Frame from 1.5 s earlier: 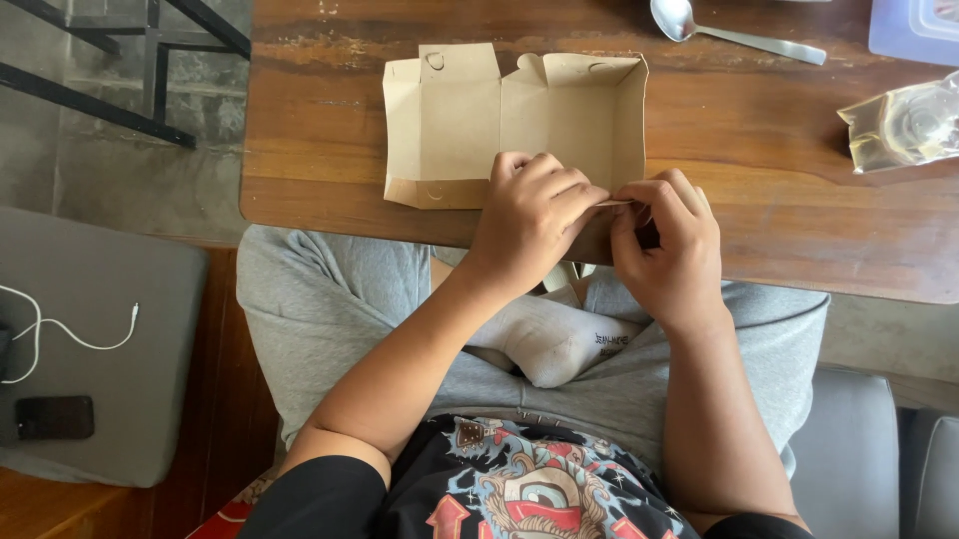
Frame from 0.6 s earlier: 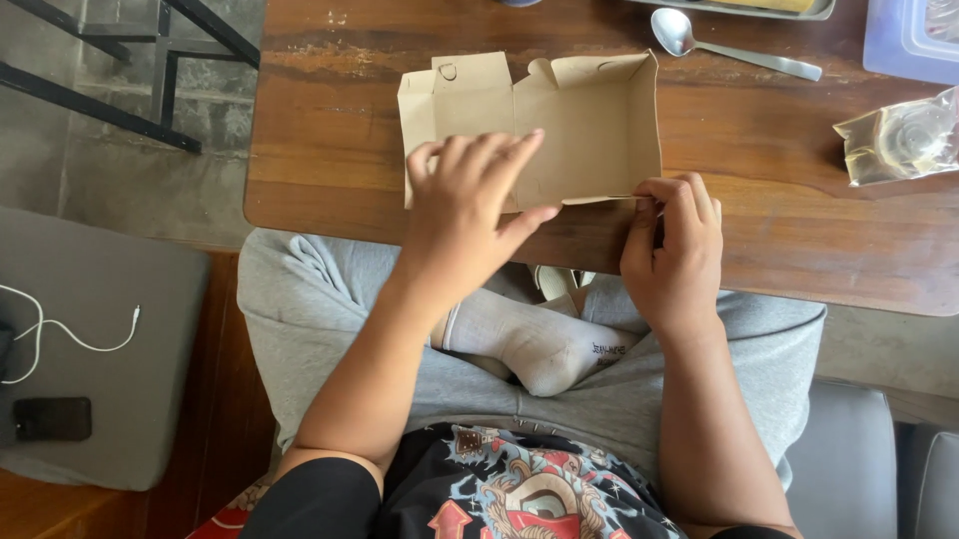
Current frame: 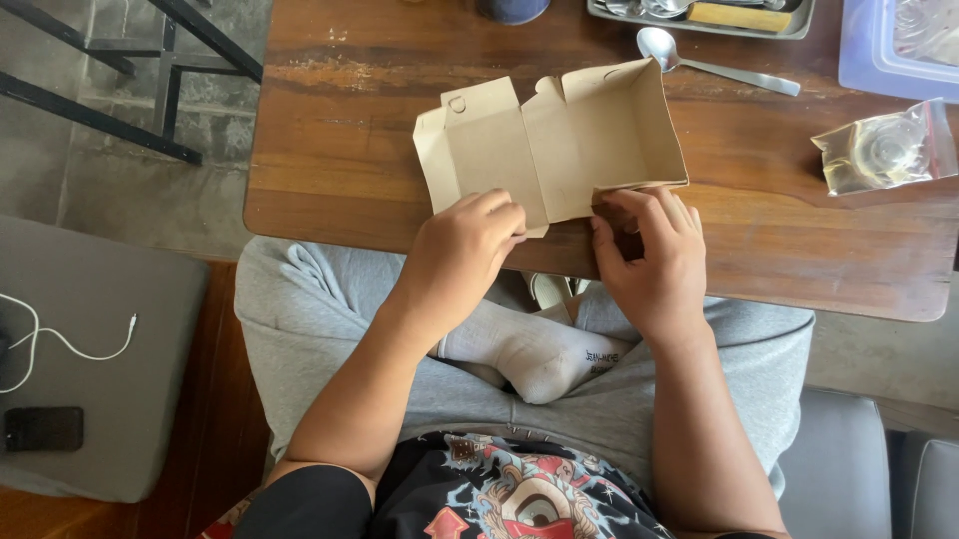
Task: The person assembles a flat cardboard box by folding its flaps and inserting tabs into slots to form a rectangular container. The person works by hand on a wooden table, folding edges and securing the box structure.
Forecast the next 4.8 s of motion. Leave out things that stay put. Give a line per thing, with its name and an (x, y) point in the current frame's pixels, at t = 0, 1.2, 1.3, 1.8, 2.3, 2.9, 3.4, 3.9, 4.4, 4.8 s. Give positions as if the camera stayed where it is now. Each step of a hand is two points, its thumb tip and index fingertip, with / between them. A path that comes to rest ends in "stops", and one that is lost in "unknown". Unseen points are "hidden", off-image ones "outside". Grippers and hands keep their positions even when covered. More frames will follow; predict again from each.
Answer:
brown cardboard box: (545, 150) (474, 212) (476, 209) (508, 218) (512, 218) (512, 218) (506, 218) (496, 211) (501, 207) (507, 206)
left hand: (512, 235)/(512, 243) (536, 211)/(541, 212) (537, 214)/(540, 213) (564, 242)/(565, 236) (566, 240)/(570, 237) (564, 248)/(567, 246) (576, 258)/(568, 243) (558, 226)/(542, 242) (572, 241)/(559, 251) (572, 231)/(562, 235)
right hand: (598, 216)/(607, 200) (553, 253)/(554, 248) (561, 245)/(564, 243) (593, 235)/(600, 238) (592, 234)/(601, 239) (594, 233)/(604, 238) (582, 238)/(592, 241) (582, 233)/(588, 232) (583, 232)/(589, 233) (588, 234)/(603, 226)

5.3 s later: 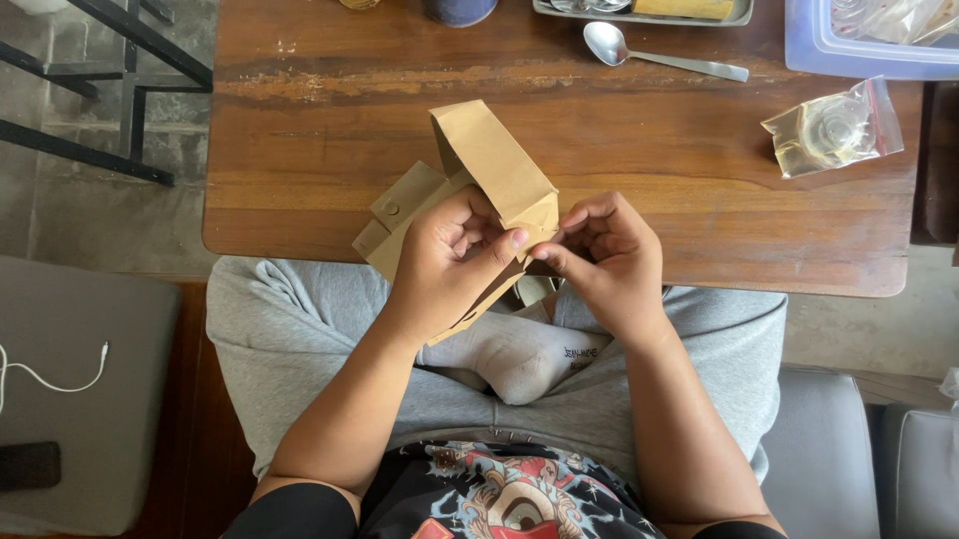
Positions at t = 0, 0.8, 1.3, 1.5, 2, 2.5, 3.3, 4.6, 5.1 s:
brown cardboard box: (462, 210) (491, 176) (511, 180) (510, 179) (515, 182) (542, 164) (562, 131) (549, 128) (545, 121)
left hand: (525, 230)/(514, 232) (488, 268)/(504, 262) (472, 249)/(448, 253) (468, 247)/(446, 251) (466, 223)/(442, 226) (365, 155)/(394, 141) (512, 218)/(515, 208) (507, 222)/(509, 212) (485, 211)/(490, 205)
right hand: (537, 249)/(567, 221) (569, 222)/(573, 193) (617, 210)/(632, 170) (599, 213)/(589, 174) (571, 232)/(569, 209) (579, 227)/(574, 225) (545, 229)/(543, 231) (536, 226)/(537, 222) (534, 224)/(543, 209)

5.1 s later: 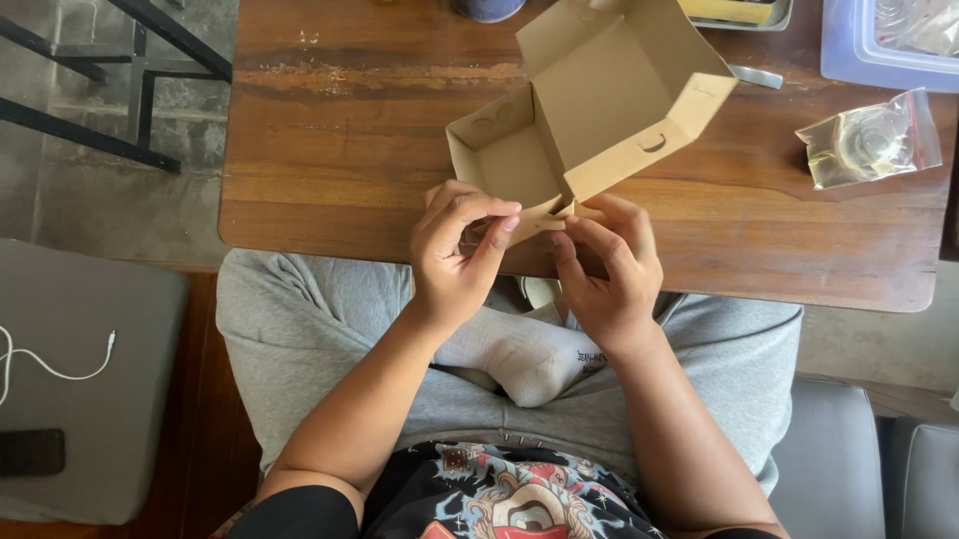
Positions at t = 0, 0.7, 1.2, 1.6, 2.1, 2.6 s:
brown cardboard box: (577, 124) (572, 121) (565, 122) (559, 134) stops
left hand: (512, 215)/(518, 208) (522, 214)/(533, 210) (524, 214)/(535, 207) (541, 223)/(531, 222) (531, 217)/(531, 229) (495, 235)/(480, 241)
right hand: (559, 229)/(570, 213) (567, 222)/(555, 230) (570, 224)/(550, 231) (561, 227)/(552, 243) (569, 236)/(553, 252) (581, 234)/(581, 219)

